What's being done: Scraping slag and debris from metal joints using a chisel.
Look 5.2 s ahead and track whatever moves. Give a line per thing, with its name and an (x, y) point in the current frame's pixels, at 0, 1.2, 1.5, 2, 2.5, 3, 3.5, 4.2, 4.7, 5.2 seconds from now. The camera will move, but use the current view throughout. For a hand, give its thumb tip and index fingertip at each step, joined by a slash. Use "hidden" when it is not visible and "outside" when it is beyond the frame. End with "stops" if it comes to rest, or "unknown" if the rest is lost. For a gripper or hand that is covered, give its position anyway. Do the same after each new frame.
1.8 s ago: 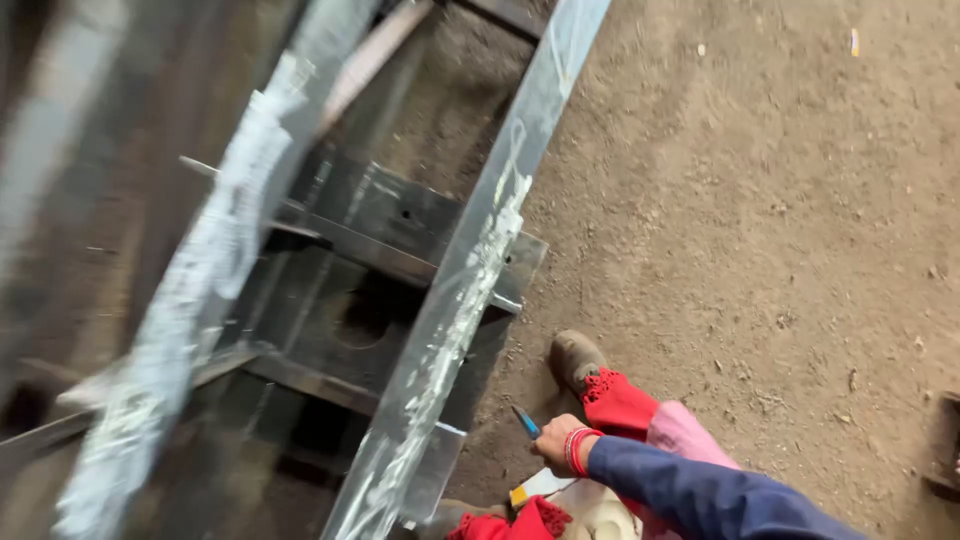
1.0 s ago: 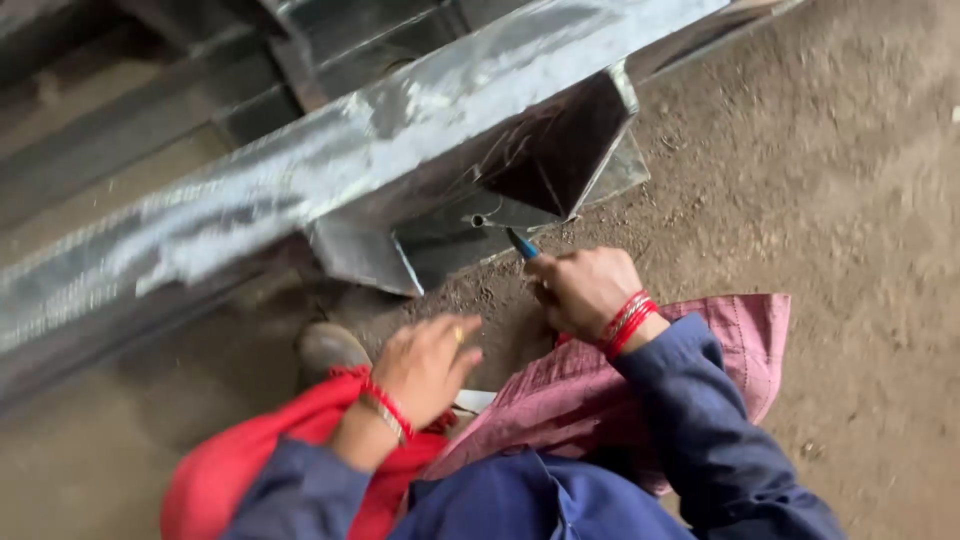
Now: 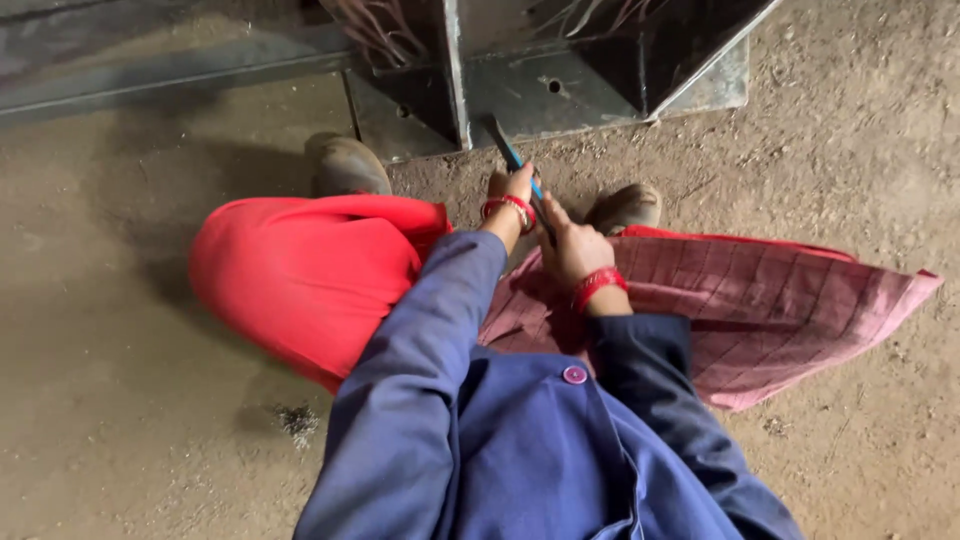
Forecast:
blue steel chisel: (519, 168) (536, 125) (534, 119) (528, 114) (529, 105) (534, 107) (534, 104) (523, 111) (523, 101) (536, 94)
left hand: (530, 158)/(533, 170) (566, 151)/(562, 141) (560, 145)/(555, 138) (549, 149)/(553, 142) (551, 141)/(551, 137) (554, 137)/(556, 127) (555, 140)/(559, 135) (548, 137)/(551, 133) (543, 132)/(551, 120) (547, 130)/(559, 125)
right hand: (541, 227)/(550, 189) (560, 154)/(567, 142) (557, 144)/(565, 139) (550, 149)/(557, 142) (541, 150)/(555, 139) (545, 144)/(558, 128) (546, 148)/(556, 137) (552, 148)/(555, 138) (545, 138)/(552, 126) (547, 145)/(558, 129)

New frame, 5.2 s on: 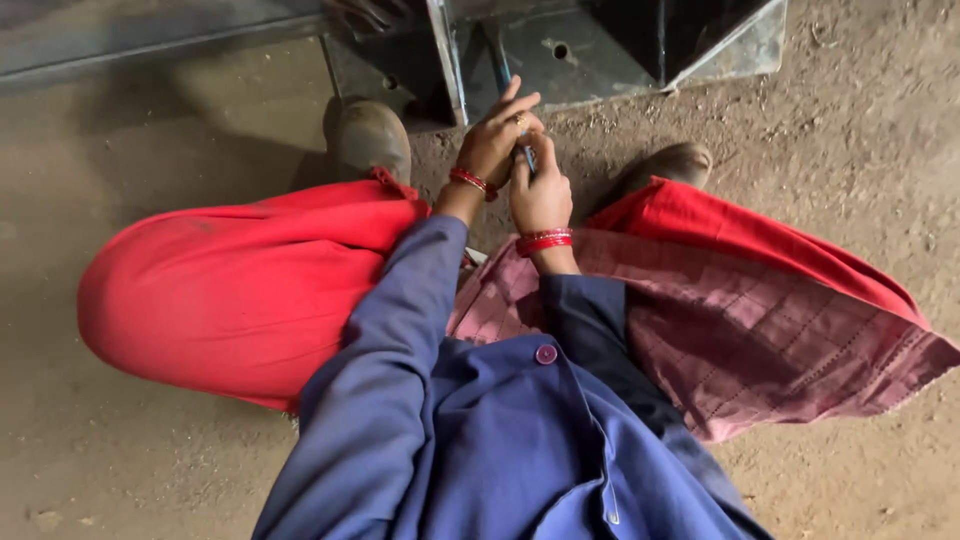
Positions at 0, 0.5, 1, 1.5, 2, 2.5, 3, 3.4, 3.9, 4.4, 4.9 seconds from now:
blue steel chisel: (510, 96) (513, 113) (509, 118) (562, 85) (581, 74) (591, 62) (587, 60) (573, 71) (578, 81) (564, 98) (574, 101)
left hand: (524, 135)/(536, 129) (499, 124)/(516, 125) (510, 131)/(525, 136) (579, 89)/(579, 106) (595, 86)/(604, 103) (594, 89)/(603, 85) (593, 88)/(601, 88) (586, 88)/(592, 86) (586, 101)/(595, 104) (569, 121)/(581, 118) (581, 129)/(590, 131)
right hand: (520, 158)/(534, 138) (511, 161)/(517, 143) (502, 184)/(521, 140) (576, 134)/(592, 106) (594, 121)/(600, 95) (594, 111)/(600, 87) (586, 103)/(592, 81) (585, 115)/(593, 94) (591, 124)/(593, 102) (574, 144)/(577, 129) (577, 142)/(584, 122)

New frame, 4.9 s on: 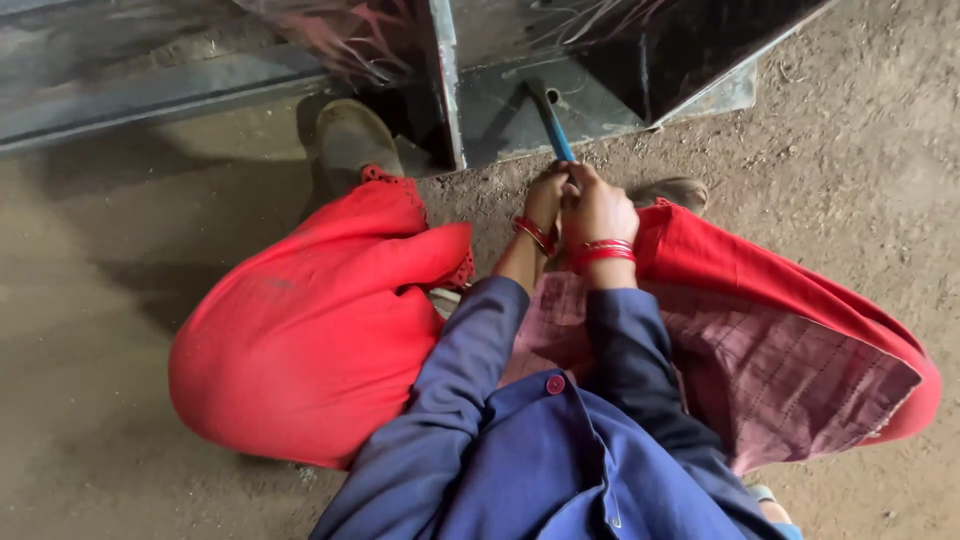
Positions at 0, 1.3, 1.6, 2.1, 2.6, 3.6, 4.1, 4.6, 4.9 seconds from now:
blue steel chisel: (559, 141) (621, 101) (628, 105) (631, 151) (634, 166) (628, 149) (623, 145) (631, 147) (642, 151)
left hand: (567, 164)/(576, 164) (658, 178)/(622, 130) (660, 186)/(626, 139) (639, 181)/(635, 196) (645, 189)/(648, 188) (667, 197)/(628, 162) (660, 186)/(644, 181) (650, 177)/(639, 182) (635, 159)/(640, 176)
right hand: (566, 185)/(571, 166) (623, 168)/(635, 145) (630, 162)/(640, 141) (624, 182)/(633, 169) (620, 198)/(628, 194) (622, 192)/(633, 163) (621, 187)/(624, 169) (623, 179)/(627, 171) (639, 191)/(656, 171)

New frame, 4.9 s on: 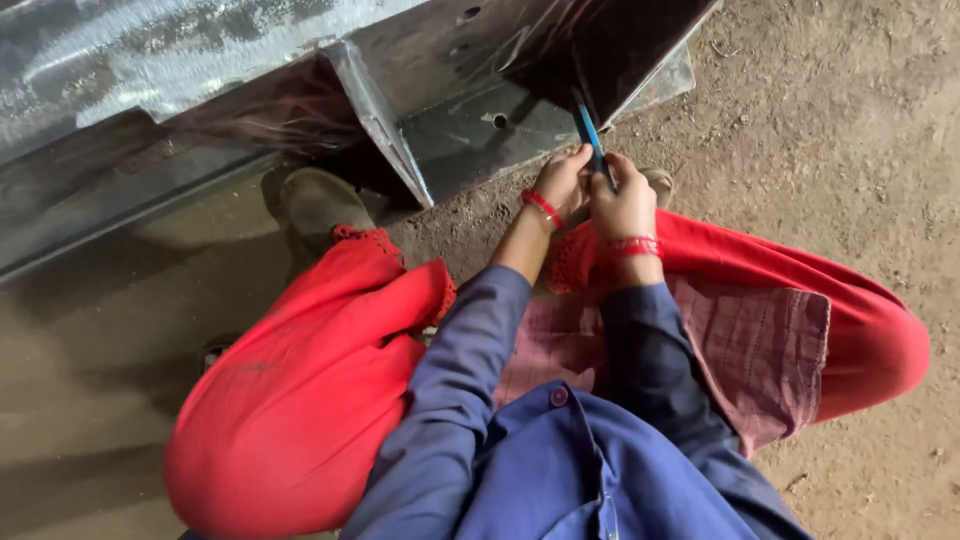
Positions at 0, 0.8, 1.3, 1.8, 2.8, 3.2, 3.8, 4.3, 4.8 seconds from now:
blue steel chisel: (593, 138) (817, 133) (821, 131) (779, 139) (691, 115) (677, 131) (650, 121) (668, 123) (573, 133)
left hand: (589, 146)/(599, 161) (783, 112)/(802, 119) (798, 93)/(822, 101) (765, 107)/(799, 109) (674, 85)/(698, 86) (650, 94)/(684, 103) (663, 87)/(683, 100) (674, 90)/(694, 104) (606, 111)/(607, 135)
right hand: (597, 178)/(610, 154) (825, 212)/(816, 178) (872, 194)/(819, 185) (803, 212)/(771, 200) (733, 157)/(714, 149) (709, 162)/(693, 154) (654, 168)/(652, 165) (693, 166)/(679, 168) (575, 151)/(574, 141)

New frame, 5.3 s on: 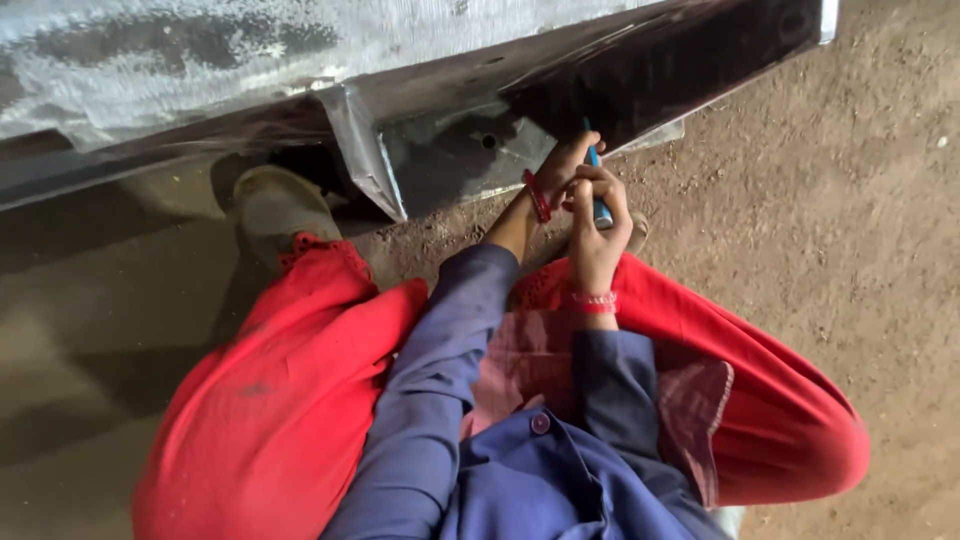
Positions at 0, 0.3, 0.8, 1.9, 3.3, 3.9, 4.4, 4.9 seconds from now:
blue steel chisel: (595, 168) (611, 175) (580, 169) (586, 191) (592, 167) (600, 159) (588, 158) (590, 172)
left hand: (597, 136)/(606, 151) (615, 143)/(626, 155) (583, 144)/(602, 158) (594, 166)/(587, 183) (582, 150)/(574, 170) (588, 135)/(584, 169) (575, 124)/(585, 144) (565, 148)/(584, 155)
right hand: (591, 184)/(584, 188) (605, 204)/(591, 213) (538, 207)/(546, 209) (513, 244)/(524, 250) (538, 213)/(553, 221) (541, 221)/(552, 218) (570, 198)/(577, 193) (619, 195)/(627, 186)

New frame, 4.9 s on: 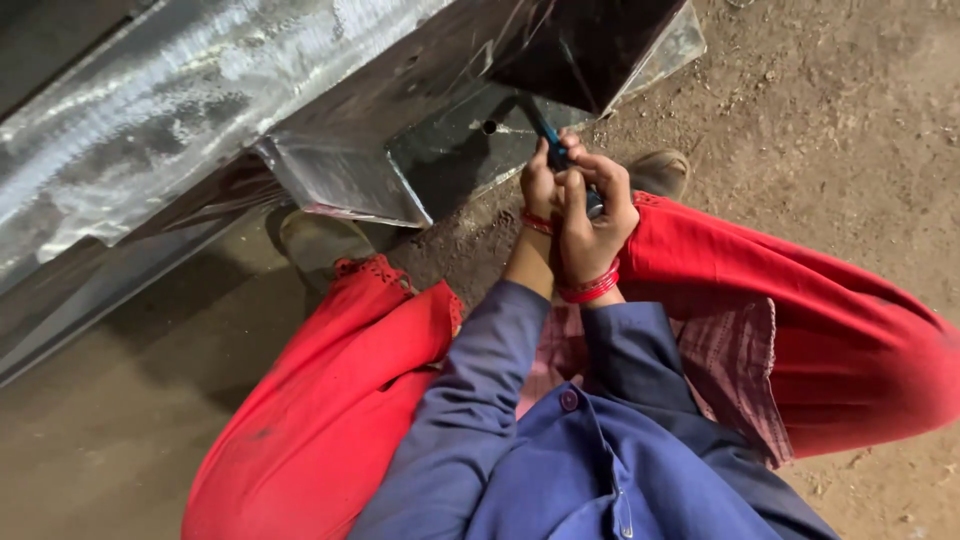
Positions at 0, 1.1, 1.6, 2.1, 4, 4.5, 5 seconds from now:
blue steel chisel: (558, 153) (549, 170) (583, 200) (465, 290) hidden hidden hidden
right hand: (572, 172)/(579, 160) (601, 139)/(587, 167) (713, 166)/(677, 210) (527, 391)/(510, 375) unknown

